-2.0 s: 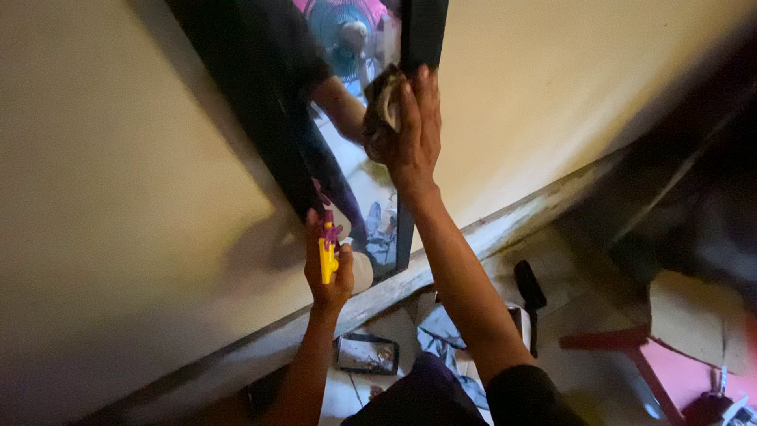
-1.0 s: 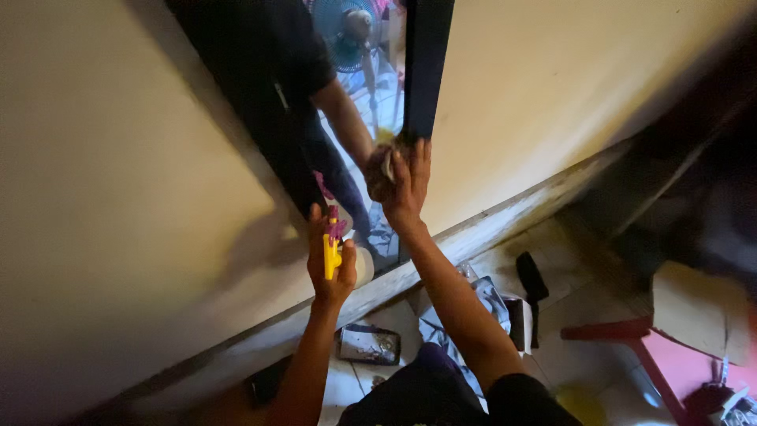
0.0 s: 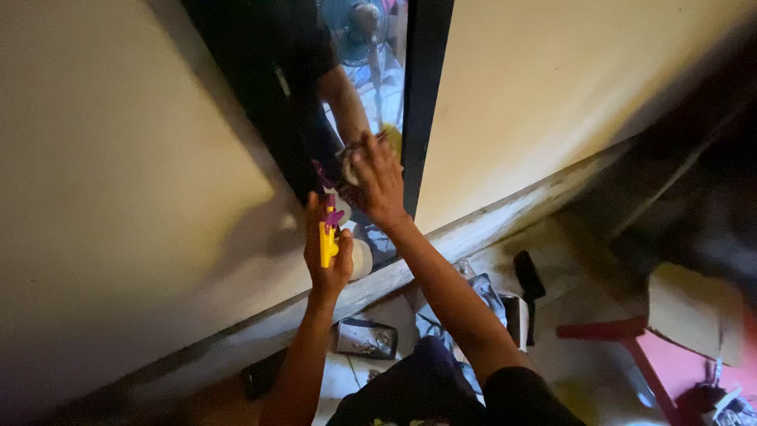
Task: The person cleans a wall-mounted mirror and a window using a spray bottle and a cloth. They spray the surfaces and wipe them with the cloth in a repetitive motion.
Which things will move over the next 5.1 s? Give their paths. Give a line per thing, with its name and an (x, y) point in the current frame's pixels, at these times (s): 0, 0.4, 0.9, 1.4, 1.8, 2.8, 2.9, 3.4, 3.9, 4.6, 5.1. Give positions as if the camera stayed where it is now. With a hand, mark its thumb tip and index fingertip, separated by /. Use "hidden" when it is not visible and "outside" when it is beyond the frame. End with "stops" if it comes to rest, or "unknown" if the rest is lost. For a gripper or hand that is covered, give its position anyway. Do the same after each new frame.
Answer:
spray bottle with yellow and purple trigger head: (334, 240) (330, 247) (323, 251) (354, 275) (353, 271) (349, 278) (349, 277) (346, 278) (337, 278) (327, 278) (341, 291)
brown patterned cloth: (364, 164) (334, 149) (345, 185) (380, 222) (380, 199) (369, 197) (369, 199) (364, 207) (365, 214) (357, 180) (380, 182)
left hand: (344, 230)/(315, 201) (341, 237)/(319, 210) (332, 242)/(309, 214) (364, 267)/(351, 240) (363, 262)/(350, 238) (359, 265)/(350, 240) (359, 267)/(351, 241) (353, 268)/(345, 244) (347, 266)/(337, 241) (338, 265)/(327, 241) (351, 282)/(343, 255)
right hand: (347, 181)/(352, 154) (325, 172)/(325, 144) (334, 201)/(327, 187) (367, 235)/(361, 224) (363, 215)/(364, 197) (351, 215)/(344, 202) (348, 216)/(344, 201) (347, 227)/(341, 217) (352, 234)/(343, 220) (348, 201)/(338, 182) (368, 193)/(370, 173)

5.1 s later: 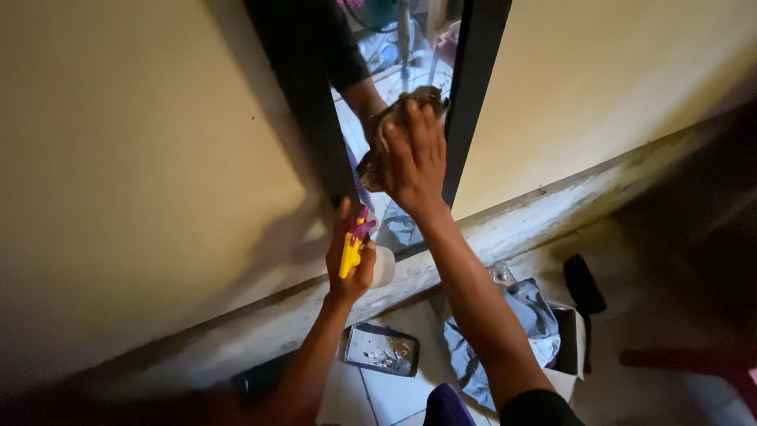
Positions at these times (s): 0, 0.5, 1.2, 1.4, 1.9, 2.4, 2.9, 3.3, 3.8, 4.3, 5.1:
spray bottle with yellow and purple trigger head: (357, 251) (359, 267) (347, 279) (342, 281) (335, 275) (331, 276) (334, 270) (328, 241) (325, 214) (326, 209) (333, 204)
brown patterned cloth: (403, 134) (408, 171) (388, 221) (386, 206) (371, 208) (367, 208) (370, 205) (361, 176) (351, 144) (361, 140) (377, 140)
left hand: (367, 242)/(360, 214) (372, 258)/(364, 229) (358, 272)/(347, 243) (357, 272)/(347, 244) (347, 269)/(337, 240) (345, 269)/(334, 240) (347, 263)/(338, 235) (338, 238)/(328, 205) (334, 210)/(323, 179) (334, 207)/(328, 178) (342, 196)/(335, 172)
right hand: (389, 146)/(394, 123) (391, 193)/(391, 171) (371, 239)/(366, 224) (370, 227)/(369, 209) (354, 230)/(355, 211) (346, 231)/(344, 211) (361, 223)/(348, 206) (345, 202)/(338, 181) (334, 169)/(329, 147) (349, 160)/(347, 137) (361, 154)/(363, 133)

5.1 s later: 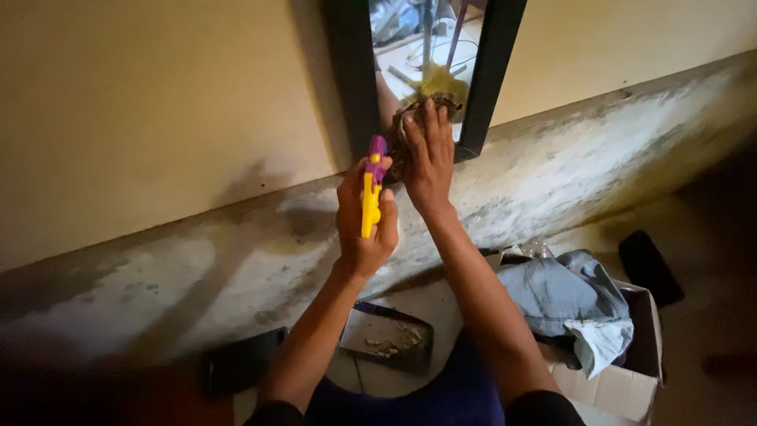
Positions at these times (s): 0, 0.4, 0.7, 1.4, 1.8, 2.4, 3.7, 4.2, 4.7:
spray bottle with yellow and purple trigger head: (374, 201) (386, 163) (394, 156) (393, 178) (395, 184) (385, 180) (408, 128) (404, 129) (405, 135)
brown patterned cloth: (423, 127) (431, 126) (435, 127) (440, 45) (446, 29) hidden outside outside (480, 27)
left hand: (385, 192)/(377, 162) (402, 152)/(386, 124) (407, 149)/(388, 121) (402, 165)/(390, 128) (404, 175)/(392, 136) (394, 169)/(377, 136) (419, 123)/(410, 76) (418, 118)/(406, 73) (416, 124)/(405, 75)
right hand: (403, 145)/(408, 118) (410, 152)/(410, 126) (415, 154)/(414, 128) (417, 65)/(426, 16) (421, 42)/outside unknown

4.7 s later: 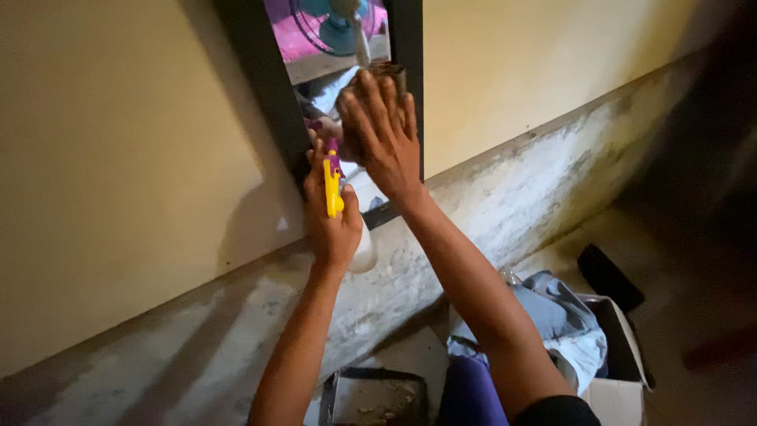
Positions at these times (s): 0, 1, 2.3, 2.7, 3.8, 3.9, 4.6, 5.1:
spray bottle with yellow and purple trigger head: (338, 198) (339, 218) (327, 300) (315, 291) (324, 272) (331, 277) (376, 310) (439, 338)
brown patterned cloth: (371, 104) (401, 135) (370, 244) (337, 222) (319, 144) (332, 138) (388, 189) (462, 259)
left hand: (345, 186)/(324, 151) (348, 203)/(323, 169) (334, 287)/(315, 259) (323, 277)/(302, 250) (334, 262)/(313, 233) (340, 264)/(319, 230) (390, 303)/(368, 276) (448, 329)/(429, 298)
right hand: (355, 122)/(350, 85) (384, 141)/(391, 109) (362, 261)/(355, 237) (325, 245)/(319, 221) (310, 178)/(296, 141) (320, 170)/(312, 132) (387, 201)/(381, 175) (475, 252)/(477, 223)

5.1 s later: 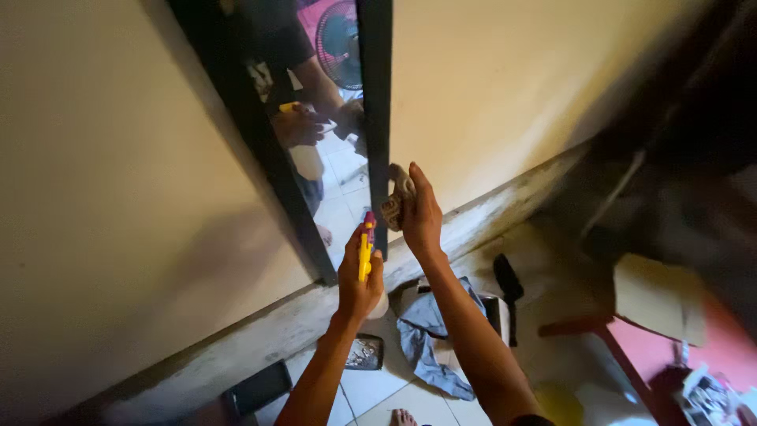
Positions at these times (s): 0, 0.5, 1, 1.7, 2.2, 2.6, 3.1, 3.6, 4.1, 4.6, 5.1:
spray bottle with yellow and purple trigger head: (367, 259) (425, 285) (517, 362) outside outside outside outside outside outside outside outside
brown patterned cloth: (397, 198) (465, 248) (563, 354) outside outside outside outside outside outside outside outside
left hand: (376, 252)/(364, 226) (434, 279)/(431, 250) (526, 361)/(539, 336) outside outside outside outside outside outside outside outside
right hand: (409, 194)/(415, 167) (474, 248)/(483, 225) (574, 358)/(603, 342) outside outside unknown

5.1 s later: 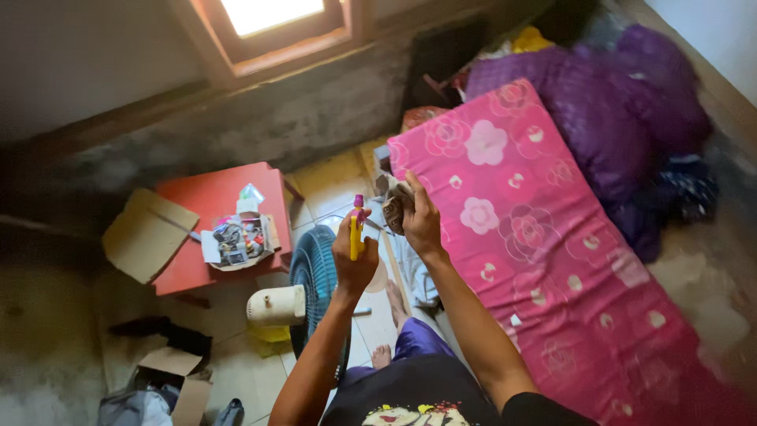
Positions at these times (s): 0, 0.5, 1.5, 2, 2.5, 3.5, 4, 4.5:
spray bottle with yellow and purple trigger head: (358, 238) (336, 163) (308, 40) outside outside outside outside outside
brown patterned cloth: (395, 204) (378, 135) (338, 28) outside outside outside outside outside
left hand: (365, 238)/(360, 211) (341, 165)/(332, 137) (313, 43)/(302, 14) outside outside outside outside outside
right hand: (408, 199)/(411, 173) (390, 128)/(389, 104) (348, 20)/outside outside outside outside outside outside

